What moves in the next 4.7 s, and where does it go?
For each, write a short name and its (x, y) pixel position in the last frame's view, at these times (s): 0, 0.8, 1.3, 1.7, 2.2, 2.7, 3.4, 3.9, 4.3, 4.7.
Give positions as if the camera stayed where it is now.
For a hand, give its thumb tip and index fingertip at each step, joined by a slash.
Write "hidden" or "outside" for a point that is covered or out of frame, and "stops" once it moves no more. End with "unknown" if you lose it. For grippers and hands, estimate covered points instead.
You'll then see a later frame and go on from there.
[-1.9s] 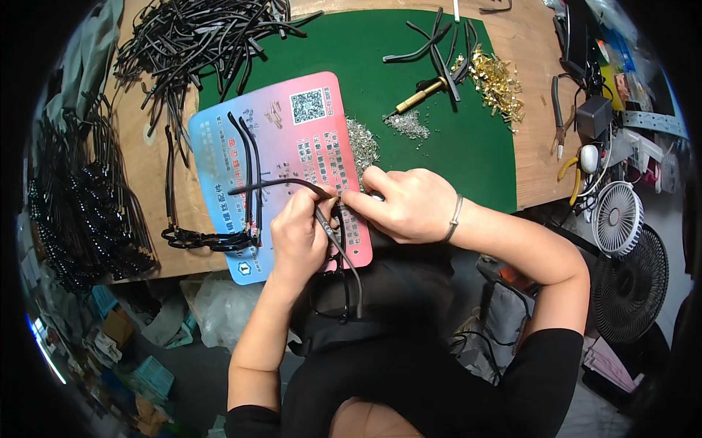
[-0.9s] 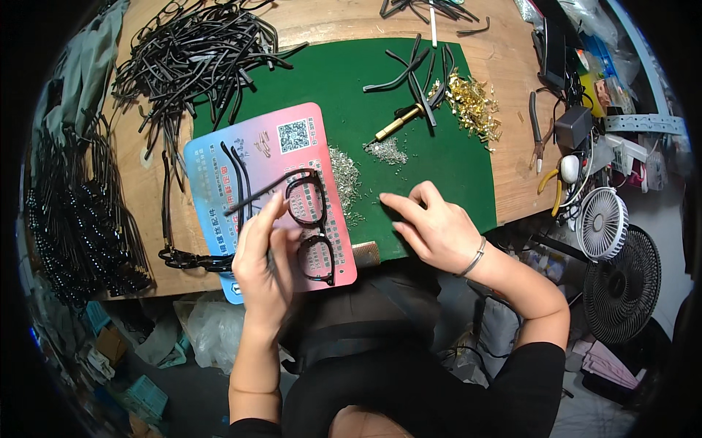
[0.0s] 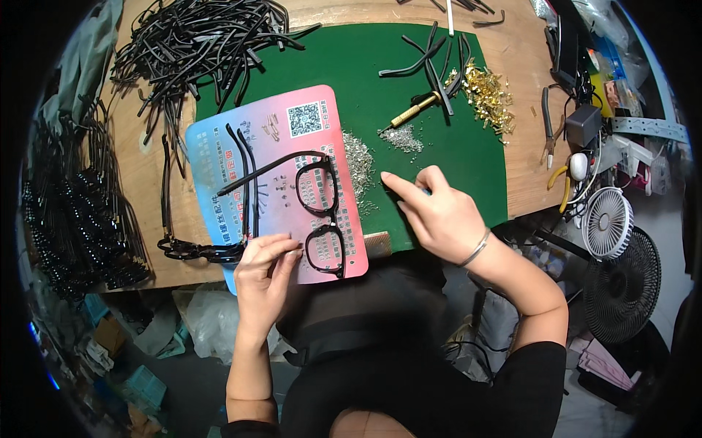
black eyeglass frame: (327, 217) (318, 207) (310, 209) (316, 210) (314, 211) (321, 208) (288, 217) (201, 255) (201, 256) (212, 260)
green-handled screwdriver with brass tip: hidden hidden hidden (385, 246) (384, 250) (373, 244) (382, 240) (390, 230) stops
black temple arm: hidden (299, 301) (305, 313) (326, 325) (313, 321) (320, 323) (160, 234) (156, 196) (154, 201) hidden
left hand: (292, 254)/(292, 245) (343, 270)/(339, 265) (347, 265)/(344, 263) (343, 270)/(338, 267) (336, 265)/(335, 264) (338, 265)/(334, 267) (315, 272)/(304, 269) (245, 285)/(234, 274) (267, 251)/(218, 224) (175, 117)/(163, 106)
right hand: (407, 205)/(390, 179) (400, 225)/(385, 199) (397, 226)/(381, 202) (380, 268)/(358, 255) (378, 272)/(357, 262) (372, 266)/(360, 252) (388, 252)/(374, 227) (390, 243)/(381, 221) (390, 236)/(381, 219) (385, 234)/(378, 217)

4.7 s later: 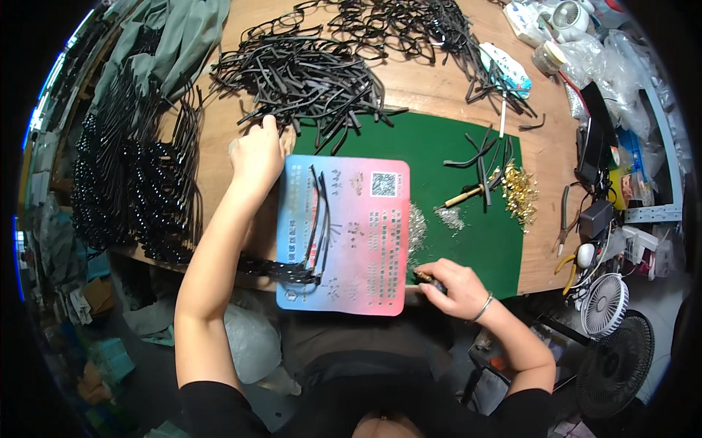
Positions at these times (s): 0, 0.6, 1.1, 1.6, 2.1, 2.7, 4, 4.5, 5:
green-handled screwdriver with brass tip: (430, 281) (492, 254) (476, 268) (452, 286) (453, 282) (438, 281) (412, 288) (409, 286) (416, 294)
black temple arm: hidden (344, 250) (395, 289) (413, 311) (421, 308) (411, 302) (387, 278) stops
left hand: (276, 141)/(268, 126) (345, 261)/(349, 252) (402, 293)/(404, 265) (411, 317)/(419, 298) (418, 311)/(427, 301) (409, 305)/(419, 290) (388, 279)/(392, 265) (389, 279)/(393, 264) (391, 277)/(397, 262)
right hand: (423, 287)/(420, 273) (486, 258)/(488, 252) (513, 207)/(519, 202) (428, 291)/(435, 289) (429, 286)/(429, 296) (422, 282)/(427, 275) (418, 297)/(408, 280) (415, 295)/(408, 277) (409, 282)/(397, 279)

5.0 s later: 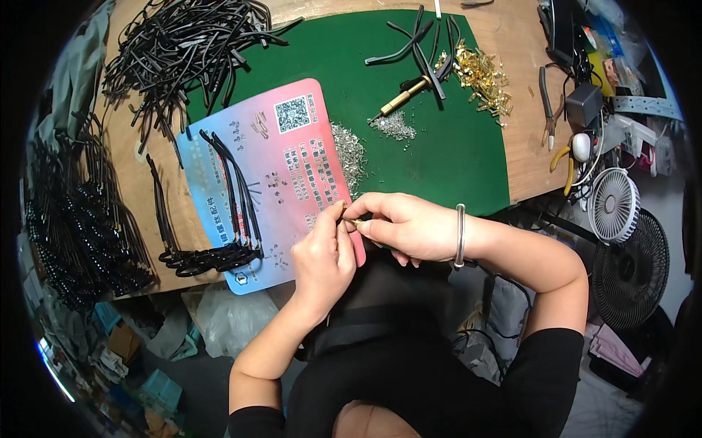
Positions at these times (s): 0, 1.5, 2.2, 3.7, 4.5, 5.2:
green-handled screwdriver with brass tip: (375, 237) (483, 89) (417, 212) (442, 167) (361, 228) (390, 241)
black temple arm: (338, 224) (262, 237) (357, 254) hidden hidden hidden
black temple arm: hidden (327, 252) (378, 242) (338, 227) (332, 224) (331, 223)
left hand: (340, 222)/(340, 202) (287, 213)/(285, 214) (378, 246)/(385, 229) (339, 226)/(344, 204) (333, 222)/(334, 201) (332, 221)/(331, 202)
right hand: (360, 225)/(348, 222) (472, 93)/(478, 91) (386, 222)/(385, 214) (426, 180)/(419, 150) (366, 238)/(352, 218) (355, 220)/(343, 218)

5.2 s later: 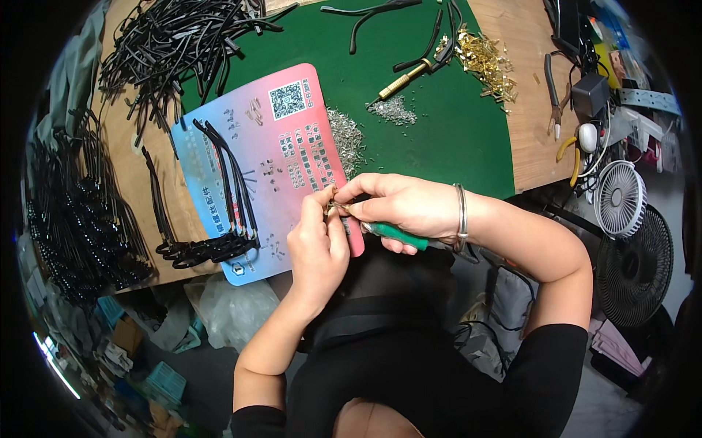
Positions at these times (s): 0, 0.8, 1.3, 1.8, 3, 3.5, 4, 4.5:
black eyeglass frame: hidden hidden outside (314, 41) (357, 239) (334, 251) (338, 252) (332, 255)
green-handled screwdriver with brass tip: (389, 231) (397, 188) hidden hidden (376, 194) (394, 184) (412, 175) hidden
black temple arm: hidden (311, 188) (333, 227) (316, 186) (255, 213) (285, 232) (293, 248) (274, 215)
black temple arm: (329, 212) hidden hidden (344, 238) (329, 243) (340, 257) (341, 258) (328, 259)
left hand: (330, 210)/(329, 190) (321, 200)/(334, 182) (342, 236)/(344, 187) (325, 192)/(320, 190) (310, 191)/(309, 187) (315, 209)/(323, 192) (317, 202)/(324, 192) (315, 203)/(322, 189)
right hand: (353, 209)/(341, 207) (390, 201)/(384, 176) outside (331, 55)/(338, 52) (376, 209)/(369, 171) (404, 197)/(392, 165) (400, 193)/(382, 161) (374, 223)/(349, 202)

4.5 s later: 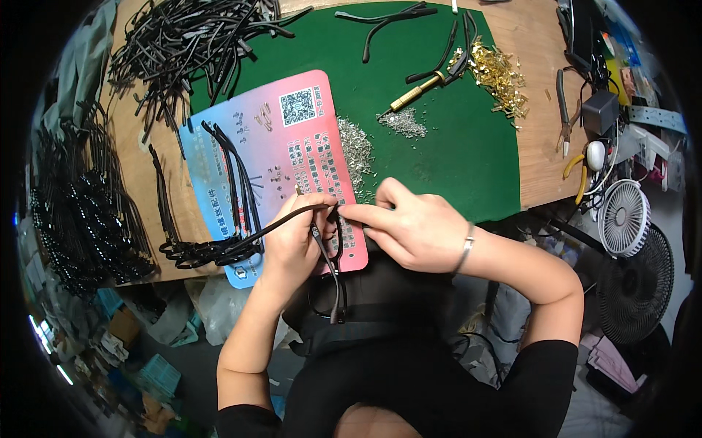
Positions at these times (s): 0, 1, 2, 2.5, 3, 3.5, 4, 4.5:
black eyeglass frame: (336, 264) (339, 259) (328, 205) (328, 206) (322, 196) stops
green-handled screwdriver with brass tip: hidden hidden (408, 182) (416, 177) (406, 202) (397, 226) (393, 241) (388, 245)
black temple arm: (280, 222) (274, 197) (249, 160) (251, 161) (245, 149) (224, 136) (231, 140) (238, 139)
black temple arm: (331, 268) (339, 265) (274, 287) (304, 351) (310, 313) (292, 321) (313, 317) (317, 314)
left hand: (320, 212)/(329, 199) (326, 203)/(327, 195) (287, 207)/(284, 169) (352, 284)/(356, 276) (348, 258)/(346, 252) (340, 257)/(340, 254) stops
right hand: (378, 235)/(355, 213) (370, 217)/(354, 195) (414, 202)/(404, 169) (404, 190)/(388, 167) (406, 221)/(386, 197) (389, 251)/(364, 232) (385, 263)/(364, 249) (380, 265)/(358, 251)

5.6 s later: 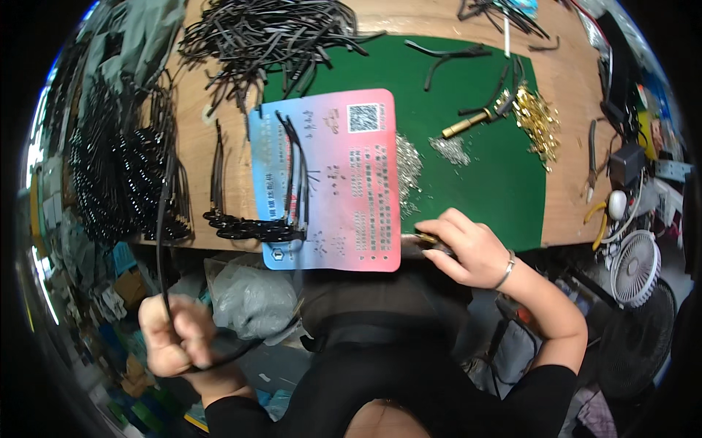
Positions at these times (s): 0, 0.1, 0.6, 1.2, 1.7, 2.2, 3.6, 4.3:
black eyeglass frame: (247, 346) (216, 370) (251, 233) (260, 234) stops
green-handled screwdriver with brass tip: (435, 242) (434, 240) (436, 238) (436, 234) (519, 122) (522, 144) (462, 244) (463, 217)
black temple arm: (160, 235) (169, 290) (211, 169) hidden hidden hidden hidden hidden
black temple arm: hidden hidden hidden (250, 109) (313, 213) (399, 241) (423, 259) (393, 242)
left hand: (203, 347)/(203, 324) (174, 364)/(184, 345) (308, 231)/(299, 213) (247, 127)/(243, 112) (313, 213)/(317, 185) (395, 249)/(404, 228) (423, 263)/(433, 241) (394, 250)/(405, 228)
right hand: (427, 254)/(420, 227) (430, 252)/(424, 227) (431, 246)/(426, 225) (426, 241)/(424, 222) (516, 132)/(523, 126) (515, 147)/(517, 142) (424, 235)/(434, 231) (451, 227)/(456, 200)

